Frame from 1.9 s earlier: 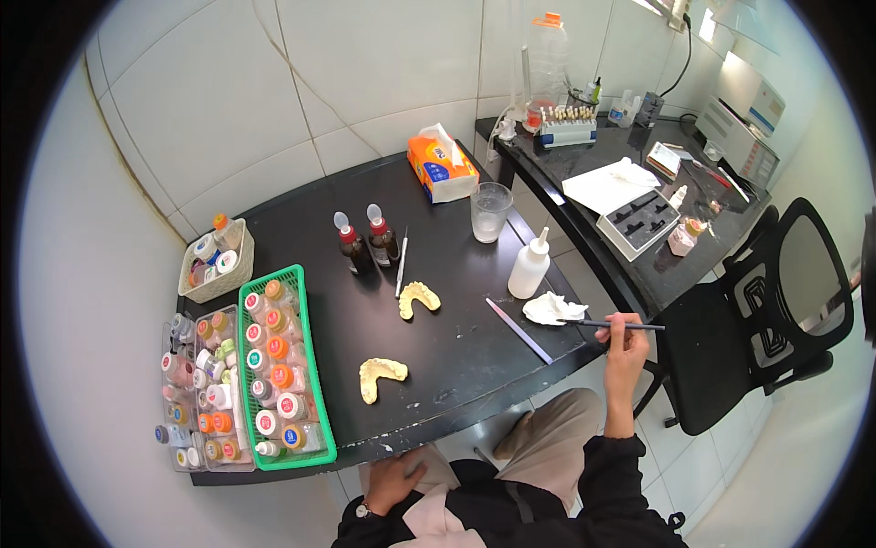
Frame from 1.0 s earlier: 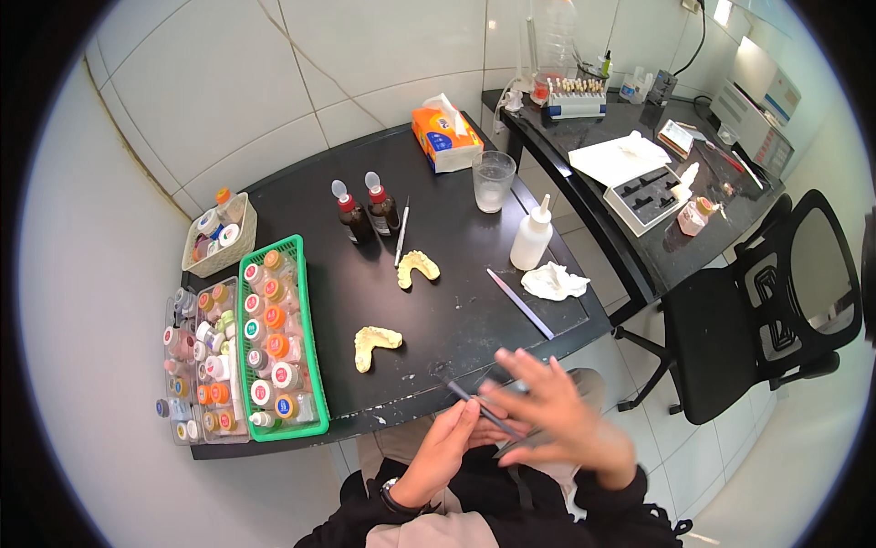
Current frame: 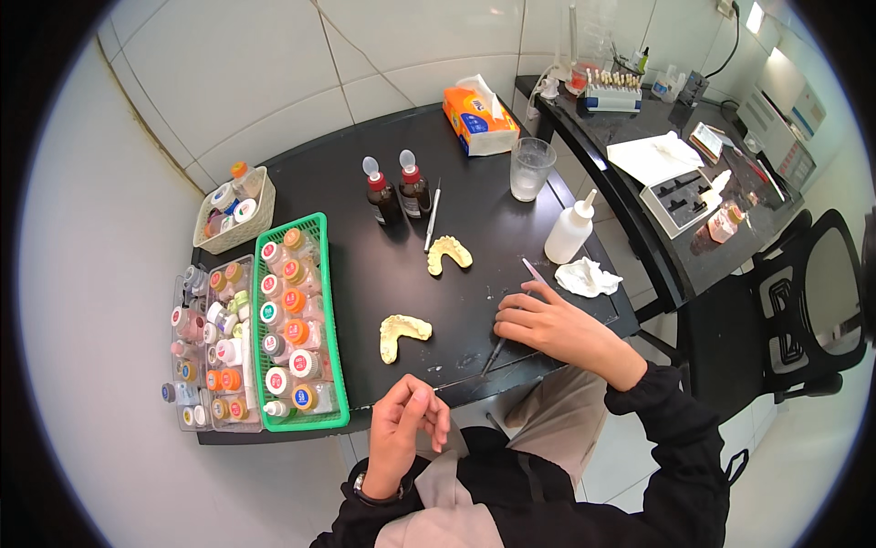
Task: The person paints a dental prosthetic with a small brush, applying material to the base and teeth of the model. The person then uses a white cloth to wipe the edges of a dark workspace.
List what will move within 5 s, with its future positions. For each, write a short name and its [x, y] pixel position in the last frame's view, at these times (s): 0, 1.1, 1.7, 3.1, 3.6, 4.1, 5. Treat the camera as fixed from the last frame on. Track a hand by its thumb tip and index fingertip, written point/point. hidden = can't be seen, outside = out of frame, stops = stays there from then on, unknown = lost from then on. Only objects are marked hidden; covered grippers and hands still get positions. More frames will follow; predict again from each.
thin black brush: [494, 355] [506, 366] [502, 380] [612, 380] [661, 391] [710, 339] hidden
crumpled white tissue: [587, 278] [575, 308] [541, 293] [513, 268] stops
left hand: [419, 388]/[428, 407] [506, 385]/[505, 405] [499, 389]/[503, 409] [640, 357]/[639, 369] [639, 303]/[633, 316] [695, 354]/[700, 343] [663, 405]/[668, 395]
right hand: [519, 336]/[506, 330] [575, 320]/[573, 308] [540, 307]/[548, 300] [599, 413]/[582, 426] [627, 411]/[607, 412] [694, 357]/[679, 346] [714, 190]/[719, 189]

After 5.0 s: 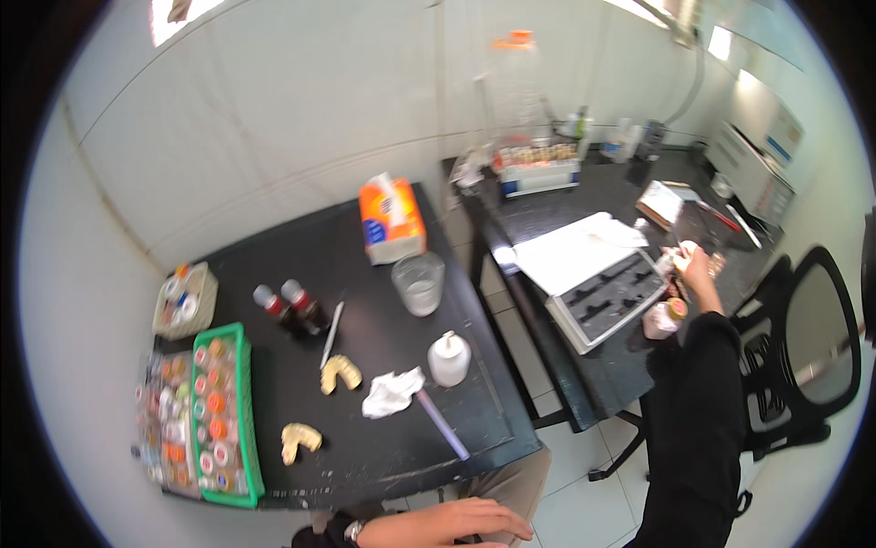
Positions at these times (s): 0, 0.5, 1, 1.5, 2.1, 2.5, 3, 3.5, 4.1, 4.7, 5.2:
crumpled white tissue: [391, 393] [391, 393] [390, 389] [488, 416] [451, 413] [473, 391] [486, 336] [501, 394] [474, 361] [431, 377] [481, 384]
white squeeze bottle: [449, 359] [449, 359] [449, 359] [449, 359] [449, 359] [449, 359] [454, 326] [440, 313] stops
flat lilac stick: [442, 423] [442, 423] [442, 423] [442, 423] [442, 423] [442, 423] [442, 423] [442, 423] [421, 350] [416, 326] [416, 326]
left hand: outside/[533, 538] [381, 527]/[398, 518] [340, 536]/[338, 539] [360, 534]/[368, 533] [369, 526]/[376, 528] [363, 520]/[370, 524] [357, 521]/[365, 524] [361, 519]/[366, 521] [355, 507]/[359, 508] stops
right hand: [674, 256]/[680, 254] [726, 233]/[721, 221] [402, 400]/[386, 382] [500, 406]/[498, 398] [460, 416]/[458, 412] [487, 393]/[486, 389] [451, 335]/[471, 306] [498, 402]/[502, 382] [476, 377]/[478, 352] [445, 406]/[435, 376] [494, 402]/[481, 380]

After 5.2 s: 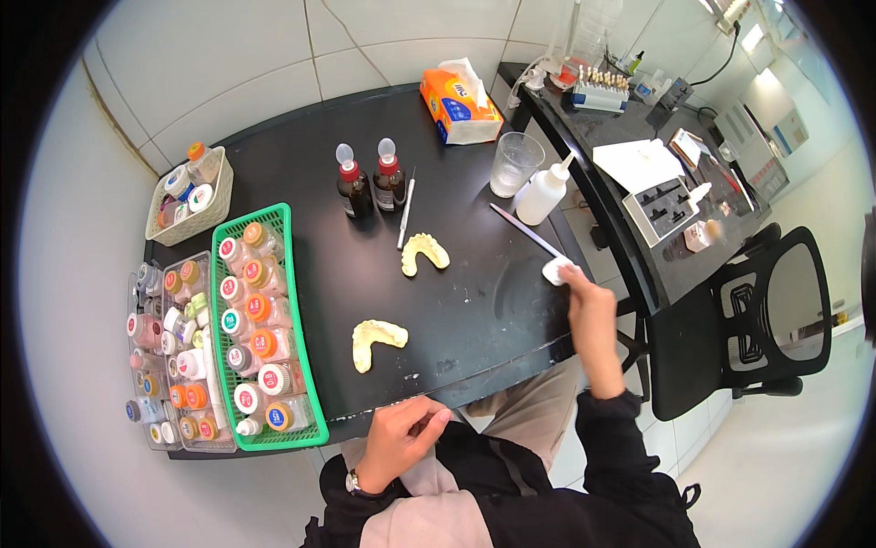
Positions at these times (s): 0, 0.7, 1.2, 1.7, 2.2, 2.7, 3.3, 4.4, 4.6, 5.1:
crumpled white tissue: [557, 271] [523, 316] [489, 384] [505, 392] [584, 328] [509, 326] [438, 383] [366, 395] [429, 359] [399, 392]
left hand: [443, 413]/[439, 416] [445, 400]/[444, 396] [473, 371]/[469, 367] [487, 386]/[481, 380] [493, 387]/[490, 373] [415, 408]/[414, 413] [392, 408]/[402, 417] [339, 469]/[386, 450] [354, 445]/[393, 437] [358, 487]/[398, 472]
right hand: [571, 289]/[559, 267] [537, 333]/[525, 315] [513, 395]/[507, 378] [523, 379]/[518, 371] [597, 335]/[597, 309] [501, 368]/[497, 317] [460, 405]/[431, 386] [385, 404]/[374, 389] [436, 357]/[428, 347] [416, 398]/[402, 390]

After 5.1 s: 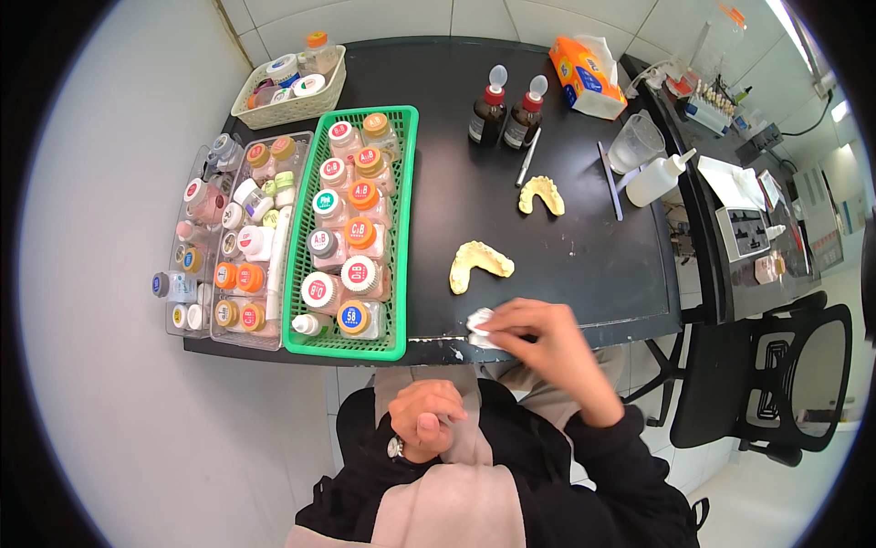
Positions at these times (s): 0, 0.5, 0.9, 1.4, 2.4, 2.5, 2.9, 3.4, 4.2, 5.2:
crumpled white tissue: [482, 327] [584, 241] [585, 283] [561, 260] [609, 270] [577, 285] [584, 295] [612, 219] [659, 305] [625, 315]
left hand: [421, 418]/[458, 413] [507, 371]/[497, 374] [500, 371]/[490, 374] [505, 372]/[495, 376] [508, 366]/[500, 373] [508, 366]/[499, 372] [505, 362]/[496, 368] [503, 366]/[495, 372] [503, 359]/[493, 366] [451, 377]/[453, 388]
right hand: [497, 339]/[486, 326] [589, 241]/[590, 229] [593, 287]/[590, 277] [565, 270]/[561, 256] [614, 265]/[614, 258] [582, 281]/[582, 275] [592, 290]/[588, 278] [611, 243]/[606, 224] [667, 314]/[663, 309] [622, 335]/[621, 322]

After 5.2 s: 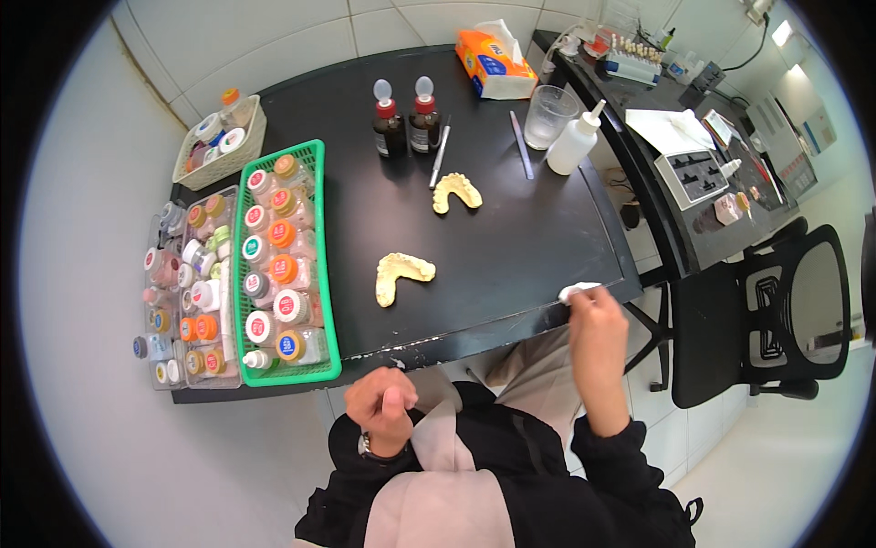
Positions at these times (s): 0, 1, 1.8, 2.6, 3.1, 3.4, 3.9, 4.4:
crumpled white tissue: [576, 292] [399, 322] [474, 320] [541, 364] [579, 348] [729, 287] hidden hidden
left hand: [393, 386]/[405, 395] [363, 466]/[383, 465] [398, 440]/[409, 438] [531, 367]/[537, 361] [569, 389]/[573, 338] [580, 399]/[601, 363] [535, 362]/[534, 364] [513, 369]/[520, 357]
right hand: [578, 312]/[574, 300] [409, 323]/[400, 316] [489, 333]/[481, 323] [558, 372]/[560, 342] [580, 358]/[584, 339] [736, 291]/[733, 281] [766, 202]/[770, 196] [562, 152]/[591, 143]

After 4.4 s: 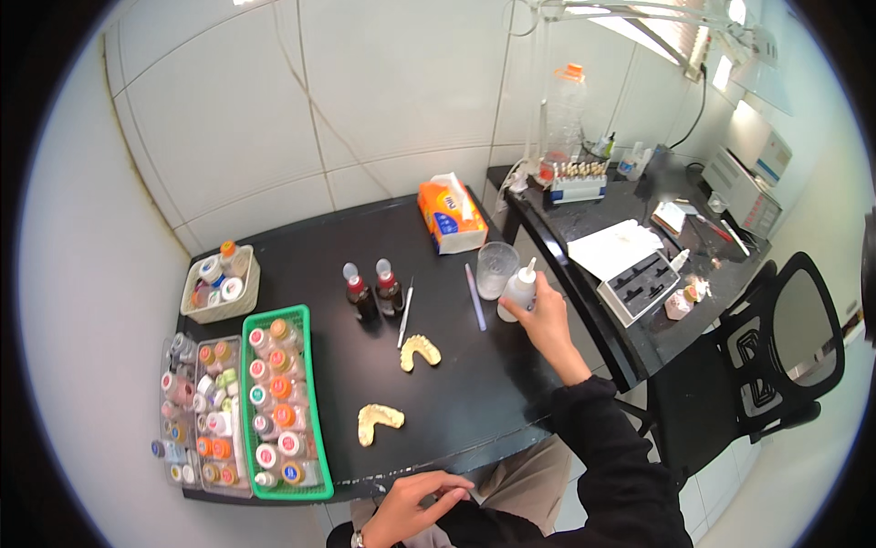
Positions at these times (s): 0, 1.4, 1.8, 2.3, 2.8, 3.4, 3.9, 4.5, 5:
white squeeze bottle: [517, 292] [562, 199] [595, 195] [588, 197] stops
clear plastic cup: [495, 270] [548, 215] [581, 218] stops
yellow dental arch model: [419, 348] [419, 348] [419, 348] [419, 348] [419, 348] [419, 348] [415, 369] [388, 497] [398, 509]
slim silver carving tool: [405, 316] [405, 316] [405, 316] [405, 316] [405, 316] [405, 316] [405, 316] [400, 317] [445, 299]
left hand: [465, 492]/[471, 482] [394, 472]/[368, 456] [397, 477]/[389, 476] [411, 491]/[403, 493] [438, 511]/[429, 510] [413, 523]/[406, 522] [404, 496]/[422, 483] [357, 482]/[397, 487] [375, 498]/[416, 498]
right hand: [501, 301]/[528, 284] [555, 203]/[572, 176] [584, 202]/[603, 178] [582, 202]/[601, 172] [532, 207]/[542, 162] [399, 387]/[411, 361] [407, 395]/[409, 353] [398, 324]/[415, 305] [441, 322]/[442, 293]

